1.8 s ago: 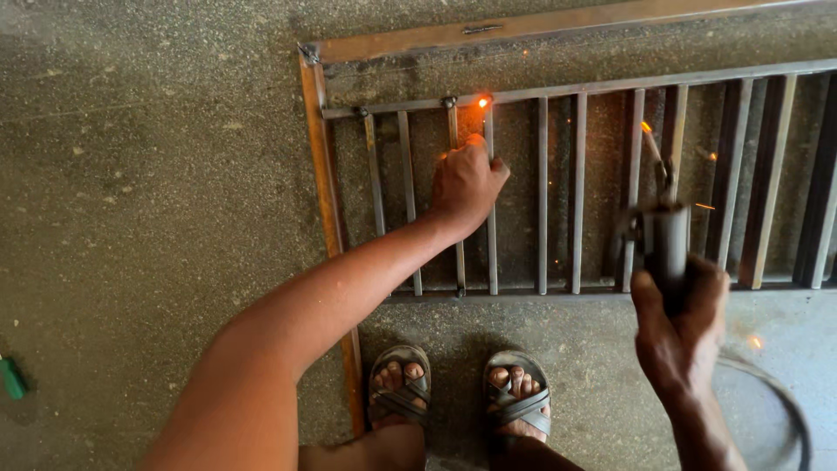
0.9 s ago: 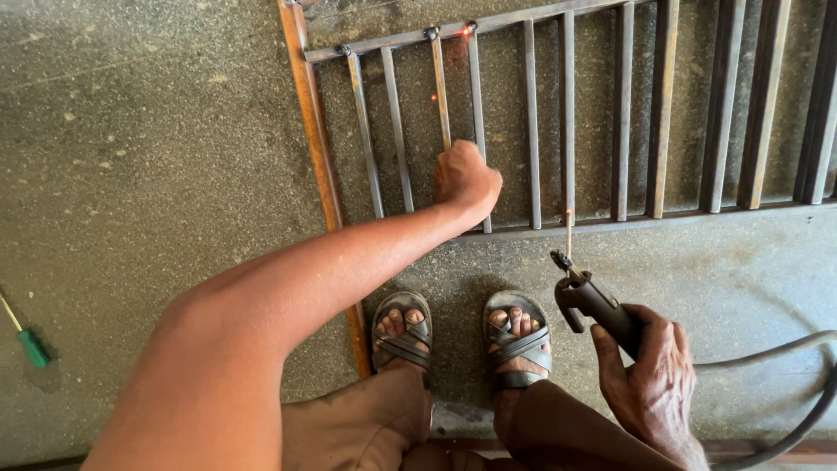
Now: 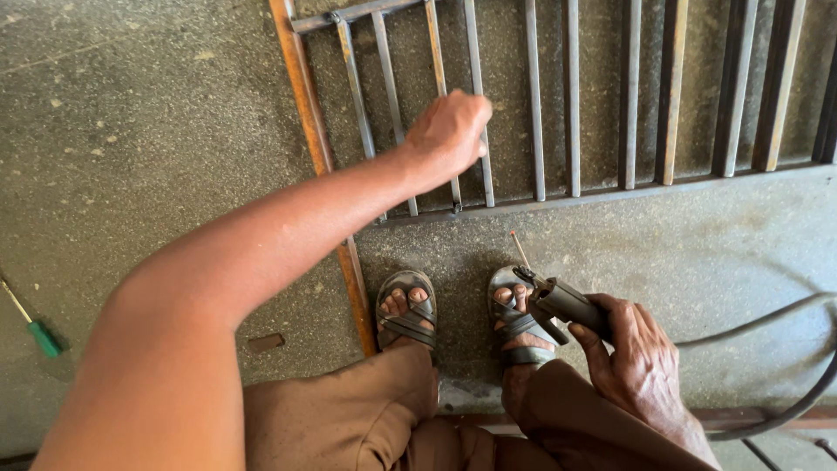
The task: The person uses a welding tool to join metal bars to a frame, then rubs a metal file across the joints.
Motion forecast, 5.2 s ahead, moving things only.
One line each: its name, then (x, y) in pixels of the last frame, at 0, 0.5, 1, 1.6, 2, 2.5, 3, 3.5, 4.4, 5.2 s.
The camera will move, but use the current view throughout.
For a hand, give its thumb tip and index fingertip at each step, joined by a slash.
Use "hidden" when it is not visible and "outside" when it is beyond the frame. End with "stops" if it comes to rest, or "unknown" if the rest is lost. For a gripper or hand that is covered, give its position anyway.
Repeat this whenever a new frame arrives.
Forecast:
black welding electrode holder: (572, 306) (561, 307) (533, 288) (531, 283) (529, 281) (528, 281) (529, 279) (533, 279) (642, 313) (688, 329)
left hand: (476, 127)/(464, 143) (485, 139)/(462, 144) (484, 141)/(460, 145) (488, 151)/(461, 147) (490, 151)/(462, 148) (492, 149)/(462, 148) (487, 149)/(465, 146) (504, 149)/(486, 143) (486, 159)/(472, 153) (482, 108)/(472, 107)
right hand: (575, 327)/(595, 299) (546, 331)/(580, 288) (520, 314)/(556, 264) (519, 311)/(552, 260) (517, 310)/(550, 260) (516, 310)/(549, 258) (517, 309)/(549, 257) (521, 309)/(558, 266) (630, 324)/(671, 321) (665, 331)/(704, 354)

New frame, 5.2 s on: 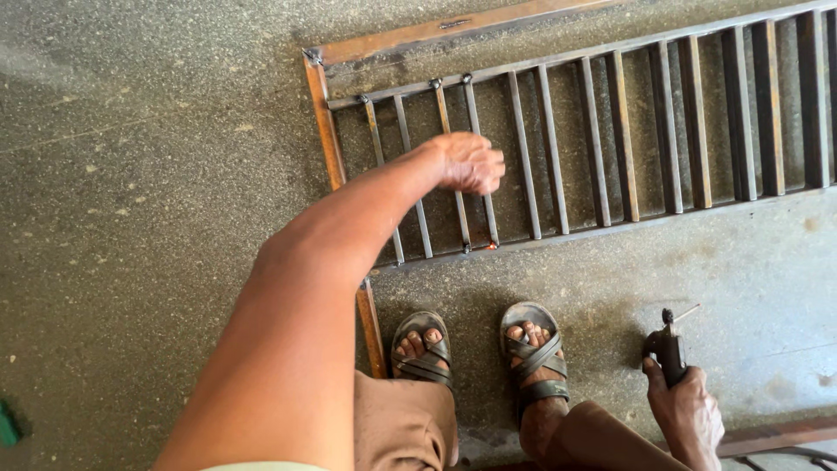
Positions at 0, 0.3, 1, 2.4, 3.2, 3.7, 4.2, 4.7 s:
black welding electrode holder: (670, 356) (701, 350) (694, 319) (775, 311) (767, 317) stops
left hand: (482, 174)/(474, 172) (477, 158)/(467, 163) (439, 171)/(444, 172) (497, 155)/(488, 156) (502, 155)/(490, 161) (495, 119)/(482, 125) stops
right hand: (650, 361)/(685, 381) (676, 353)/(710, 381) (673, 323)/(684, 346) (748, 315)/(788, 336) (703, 269)/(733, 265) (518, 232)/(540, 241) (499, 244)/(520, 247) (493, 245)/(511, 248)

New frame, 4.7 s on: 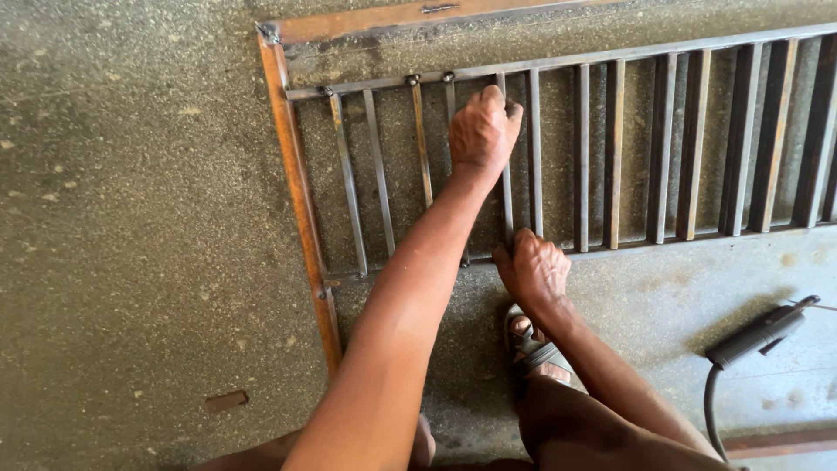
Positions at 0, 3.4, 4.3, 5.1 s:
left hand: (516, 104)/(500, 110) (290, 317)/(275, 313) (440, 256)/(435, 236) outside
right hand: (500, 249)/(519, 253) (585, 307)/(589, 297) (734, 298)/(741, 284) outside

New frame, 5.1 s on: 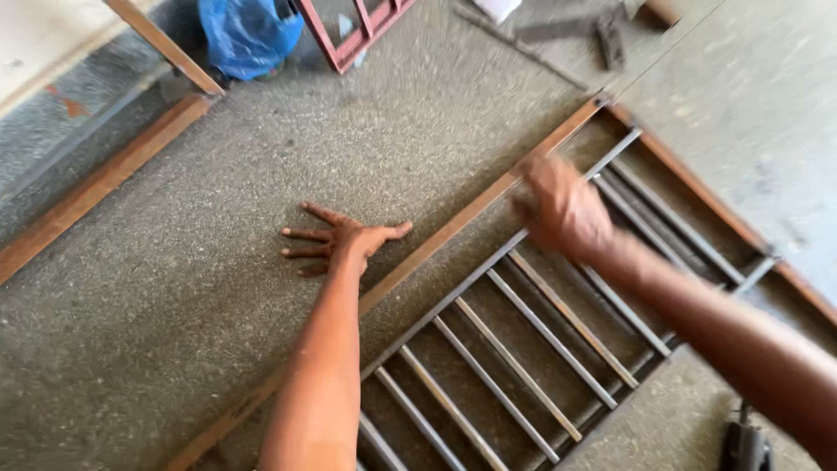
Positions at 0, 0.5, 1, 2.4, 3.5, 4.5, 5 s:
left hand: (404, 224)/(298, 205) (403, 241)/(296, 211) (399, 230)/(296, 203) (356, 465)/(315, 445) (361, 426)/(329, 409) (357, 423)/(334, 411) (358, 423)/(351, 420)
right hand: (515, 194)/(516, 168) outside outside/(511, 10) outside outside outside outside

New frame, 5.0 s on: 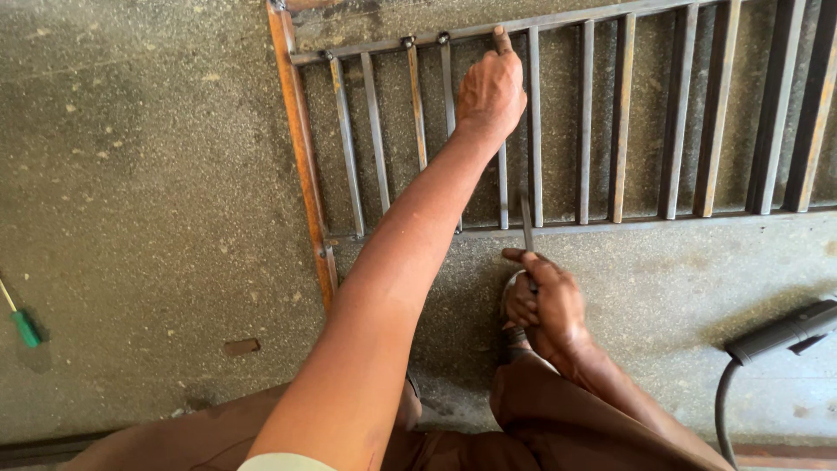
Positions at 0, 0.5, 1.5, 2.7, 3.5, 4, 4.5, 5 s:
slim metal file: (527, 230) (515, 236) (566, 226) (526, 242) (532, 238) (557, 230) (559, 252) (604, 273)
left hand: (511, 64)/(499, 61) (505, 68)/(485, 31) (498, 59)/(475, 38) (503, 67)/(482, 9) (503, 61)/(482, 6) (502, 60)/(485, 5) (510, 60)/outside (521, 204)/(497, 141)
right hand: (528, 261)/(497, 260) (526, 263)/(496, 262) (538, 272)/(536, 275) (530, 274)/(529, 278) (531, 274)/(534, 280) (541, 270)/(544, 275) (562, 290)/(569, 292) (624, 299)/(636, 292)

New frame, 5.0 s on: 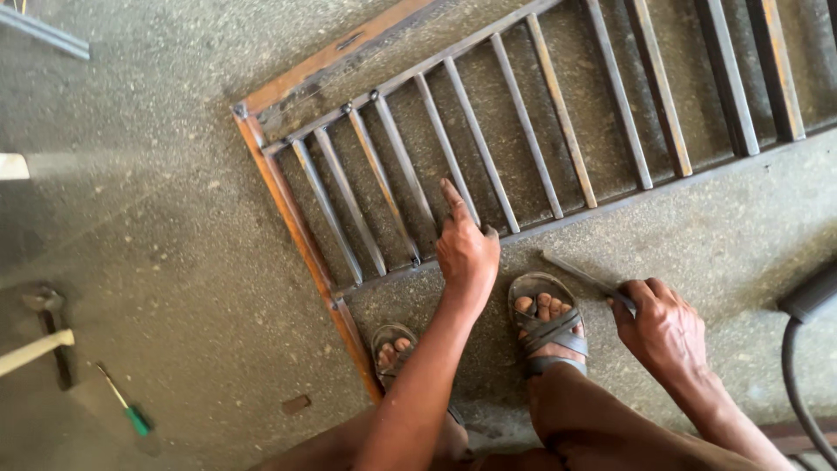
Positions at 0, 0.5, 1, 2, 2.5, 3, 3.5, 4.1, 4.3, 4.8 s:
slim metal file: (587, 279) (570, 288) (486, 282) (494, 281) (580, 290) (585, 274) (584, 278) (570, 257) (570, 162) (493, 82)
left hand: (481, 228)/(440, 176) (483, 212)/(448, 191) (472, 205)/(435, 163) (464, 203)/(431, 149) (451, 128)/(422, 76) (448, 125)/(421, 75) (487, 230)/(451, 175) (453, 122)/(420, 72) (452, 121)/(420, 69) (444, 119)/(419, 67)
right hand: (612, 302)/(623, 294) (588, 317)/(597, 315) (497, 302)/(484, 299) (505, 305)/(505, 315) (600, 322)/(608, 320) (616, 295)/(628, 289) (616, 298)/(627, 288) (593, 283)/(605, 283) (583, 206)/(592, 213) (517, 116)/(525, 113)

